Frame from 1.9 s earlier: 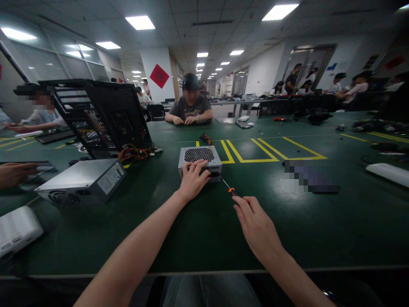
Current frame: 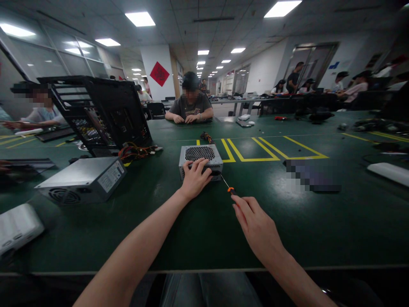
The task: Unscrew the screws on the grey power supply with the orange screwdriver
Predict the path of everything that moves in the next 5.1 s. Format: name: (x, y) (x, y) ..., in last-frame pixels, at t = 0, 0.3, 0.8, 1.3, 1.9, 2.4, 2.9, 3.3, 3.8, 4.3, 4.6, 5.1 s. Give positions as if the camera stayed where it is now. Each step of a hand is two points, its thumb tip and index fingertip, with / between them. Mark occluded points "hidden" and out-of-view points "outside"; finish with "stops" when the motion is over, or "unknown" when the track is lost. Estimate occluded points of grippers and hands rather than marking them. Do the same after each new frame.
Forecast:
orange and black screwdriver: (232, 194) (232, 193) (232, 193) (233, 194) (232, 195) (233, 192) (233, 193) (236, 186) (234, 188) (230, 192) (233, 189) (234, 190)
right hand: (235, 207)/(232, 197) (236, 208)/(231, 198) (235, 209)/(231, 198) (234, 208)/(232, 199) (232, 208)/(232, 199) (238, 208)/(232, 198) (237, 204)/(231, 198) (238, 193)/(234, 189) (239, 198)/(231, 191) (233, 204)/(227, 197) (235, 199)/(232, 189) (233, 199)/(234, 188)

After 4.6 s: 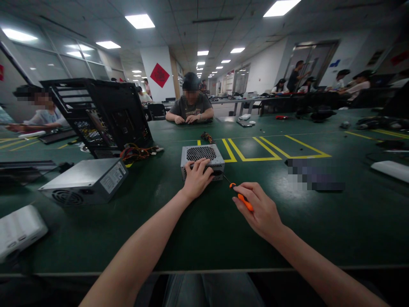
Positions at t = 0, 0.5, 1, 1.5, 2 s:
right hand: (237, 199)/(234, 189) (236, 199)/(236, 189) (230, 204)/(231, 195) (233, 205)/(231, 202) (234, 206)/(231, 201)

